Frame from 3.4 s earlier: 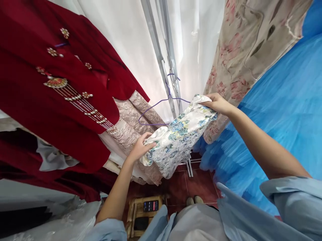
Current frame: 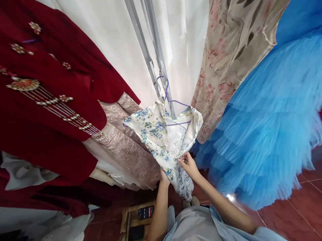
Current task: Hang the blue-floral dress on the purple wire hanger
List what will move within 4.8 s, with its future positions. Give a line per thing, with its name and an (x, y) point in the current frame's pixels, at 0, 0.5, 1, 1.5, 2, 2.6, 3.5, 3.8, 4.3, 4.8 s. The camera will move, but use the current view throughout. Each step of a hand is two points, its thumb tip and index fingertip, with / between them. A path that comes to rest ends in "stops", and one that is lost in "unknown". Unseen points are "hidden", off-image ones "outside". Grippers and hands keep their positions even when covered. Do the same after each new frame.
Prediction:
blue-floral dress: (169, 142) (167, 140) (171, 138) (170, 139) (171, 140) (173, 135) (170, 132) (171, 134) (177, 134) (174, 130)
right hand: (178, 159)/(182, 158) (177, 176)/(175, 178) (177, 164)/(179, 167) (174, 148)/(175, 152) (168, 93)/(169, 101) (171, 97)/(171, 105) (175, 143)/(178, 145) (176, 152)/(180, 155) (175, 156)/(179, 159) (174, 158)/(176, 155)

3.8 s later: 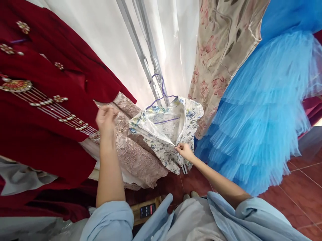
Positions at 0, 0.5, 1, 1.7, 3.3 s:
blue-floral dress: (169, 131) (175, 130) (172, 127) (188, 166) (171, 138)
left hand: (118, 109)/(117, 108) (139, 119)/(143, 112) unknown
right hand: (175, 147)/(178, 151) (173, 152)/(178, 155) (173, 154)/(175, 151) (196, 147)/(194, 146) (187, 105)/(186, 104)

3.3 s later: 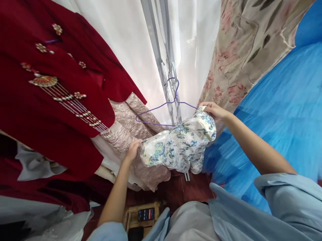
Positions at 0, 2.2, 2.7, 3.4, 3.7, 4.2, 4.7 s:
blue-floral dress: (180, 144) (171, 145) (170, 148) (178, 143) stops
right hand: (200, 112)/(199, 111) (193, 188)/(193, 191) (196, 183)/(193, 181) (178, 169)/(181, 174) (180, 168)/(183, 167) (177, 163)/(180, 169) (167, 101)/(168, 108)

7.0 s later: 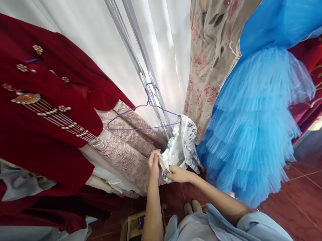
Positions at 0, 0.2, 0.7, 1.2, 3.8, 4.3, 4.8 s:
blue-floral dress: (181, 147) (192, 161) (197, 160) (177, 151) (163, 144) (168, 140) (168, 139)
left hand: (157, 154)/(161, 157) (182, 158)/(189, 163) (171, 172)/(171, 172) (146, 173)/(148, 167) unknown
right hand: (168, 175)/(170, 176) (183, 185)/(186, 183) (207, 118)/(212, 122) (178, 104)/(182, 104) (171, 165)/(170, 164) (173, 161)/(175, 161) (174, 166)/(176, 169)

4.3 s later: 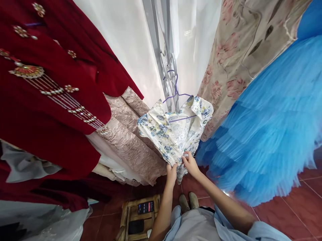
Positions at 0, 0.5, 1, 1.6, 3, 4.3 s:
blue-floral dress: (176, 134) (176, 133) (176, 133) (175, 134) (185, 129) (180, 142)
left hand: (177, 163)/(175, 160) (182, 164)/(179, 157) (181, 162)/(180, 157) (182, 163)/(179, 157) (172, 102)/(173, 104) (147, 125)/(150, 127)
right hand: (182, 156)/(183, 156) (182, 161)/(183, 163) (180, 160)/(182, 164) (179, 155)/(179, 159) (177, 108)/(175, 115) (171, 150)/(171, 143)

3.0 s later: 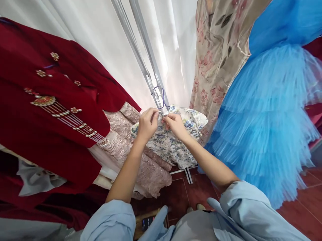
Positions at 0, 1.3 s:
blue-floral dress: (172, 137) (174, 149)
left hand: (158, 114)/(159, 116) (142, 136)/(145, 137)
right hand: (163, 119)/(163, 125) (166, 158)/(166, 151)

